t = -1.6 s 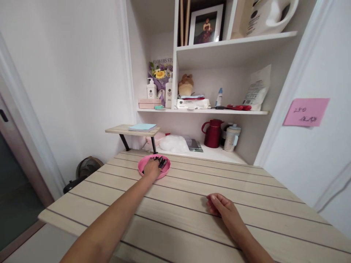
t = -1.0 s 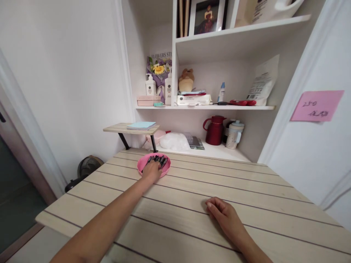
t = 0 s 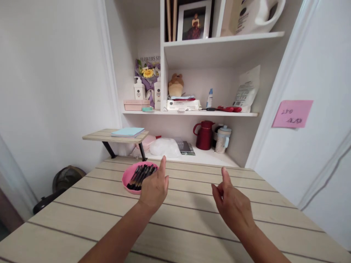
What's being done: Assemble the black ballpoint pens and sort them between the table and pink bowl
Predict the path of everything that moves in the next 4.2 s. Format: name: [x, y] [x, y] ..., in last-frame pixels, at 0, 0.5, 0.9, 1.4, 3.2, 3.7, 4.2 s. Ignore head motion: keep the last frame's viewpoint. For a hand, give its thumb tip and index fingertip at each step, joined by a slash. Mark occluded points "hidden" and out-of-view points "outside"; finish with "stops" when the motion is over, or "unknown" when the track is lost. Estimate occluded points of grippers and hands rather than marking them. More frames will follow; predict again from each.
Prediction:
pink bowl of pens: [140, 178] [140, 178] [140, 178] hidden [147, 199] stops
right hand: [216, 187]/[222, 170] [228, 176]/[240, 161] [221, 179]/[226, 166] [209, 221]/[210, 230] [218, 234]/[218, 242] [223, 237]/[222, 243] [213, 239]/[218, 247]

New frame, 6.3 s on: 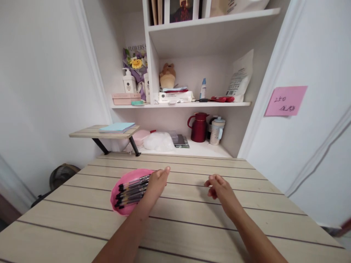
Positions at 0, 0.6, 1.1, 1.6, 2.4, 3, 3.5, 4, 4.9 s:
black and clear pen cap: hidden hidden hidden hidden [204, 192] [207, 194] [207, 194] [221, 189] hidden
left hand: [169, 171]/[165, 181] [140, 201]/[139, 178] [133, 206]/[141, 184] [143, 200]/[140, 198] [208, 198]/[204, 202] [208, 200]/[206, 199] [210, 200]/[206, 206] [208, 202]/[212, 203] [203, 195]/[205, 200]
right hand: [210, 181]/[210, 186] [205, 200]/[201, 200] [204, 199]/[200, 200] [203, 199]/[199, 199] [206, 180]/[202, 187] [209, 181]/[202, 188] [209, 181]/[204, 187] [222, 177]/[221, 179] [203, 182]/[206, 191]

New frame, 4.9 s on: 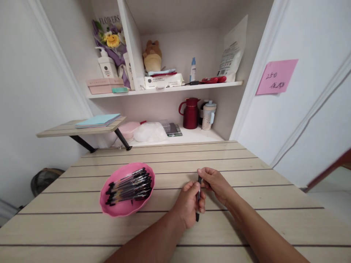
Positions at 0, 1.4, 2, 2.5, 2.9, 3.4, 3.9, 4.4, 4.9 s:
black ballpoint pen: [199, 199] [199, 198] [199, 197] [210, 194] [223, 189] [241, 162] [239, 159] stops
black and clear pen cap: hidden [211, 182] [217, 187] [222, 192] [235, 186] hidden hidden hidden hidden
left hand: [200, 182]/[202, 187] [201, 183]/[203, 187] [201, 183]/[204, 186] [207, 183]/[206, 181] [220, 180]/[216, 178] [228, 196]/[229, 190] [227, 199]/[231, 194] [232, 197]/[233, 195] [232, 198]/[233, 195]
right hand: [199, 169]/[203, 178] [202, 169]/[200, 173] [203, 169]/[206, 171] [209, 191]/[216, 194] [223, 188]/[229, 189] [243, 163]/[241, 162] [240, 159]/[238, 158] [245, 152]/[245, 155] [235, 148]/[235, 150]

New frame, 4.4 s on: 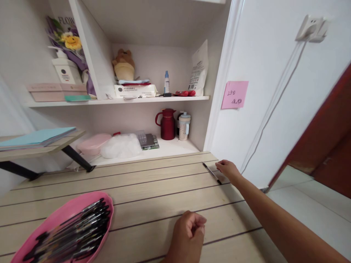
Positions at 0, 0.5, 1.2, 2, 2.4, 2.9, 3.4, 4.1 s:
right hand: [217, 166]/[217, 169] [208, 162]/[209, 163] [215, 166]/[215, 168] [218, 170]/[218, 170] [221, 174]/[218, 173] [217, 172]/[216, 170] [216, 171]/[215, 170] [223, 181]/[221, 182]

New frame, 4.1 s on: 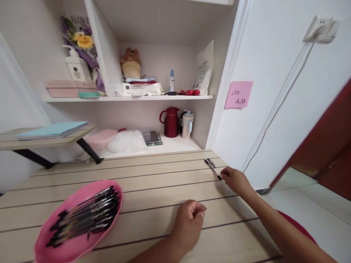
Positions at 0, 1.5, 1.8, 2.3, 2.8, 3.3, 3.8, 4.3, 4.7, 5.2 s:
black and clear pen cap: hidden [166, 212] [173, 213] [176, 208] [178, 201] [177, 202] [176, 204] [178, 201] [182, 199] [186, 194]
left hand: [203, 215]/[206, 211] [175, 218]/[175, 216] [179, 223]/[181, 219] [170, 221]/[175, 217] [171, 216]/[169, 221] [169, 214]/[173, 219] stops
right hand: [223, 176]/[221, 177] [168, 194]/[163, 204] [174, 190]/[171, 200] [172, 194]/[171, 204] [168, 198]/[173, 206] [168, 199]/[171, 205] [168, 200]/[170, 208] [170, 199]/[169, 203] [175, 195]/[173, 196] [176, 191]/[177, 195]

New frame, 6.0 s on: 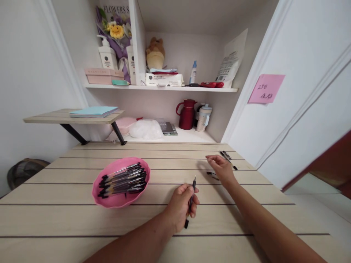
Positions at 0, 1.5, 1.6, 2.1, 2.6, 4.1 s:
black and clear pen cap: [212, 175] [218, 154] [218, 154] stops
right hand: [210, 160]/[208, 161] [221, 157]/[222, 158] [221, 157]/[222, 159] [226, 159]/[226, 160] [227, 164]/[226, 166] [227, 167]/[228, 170]

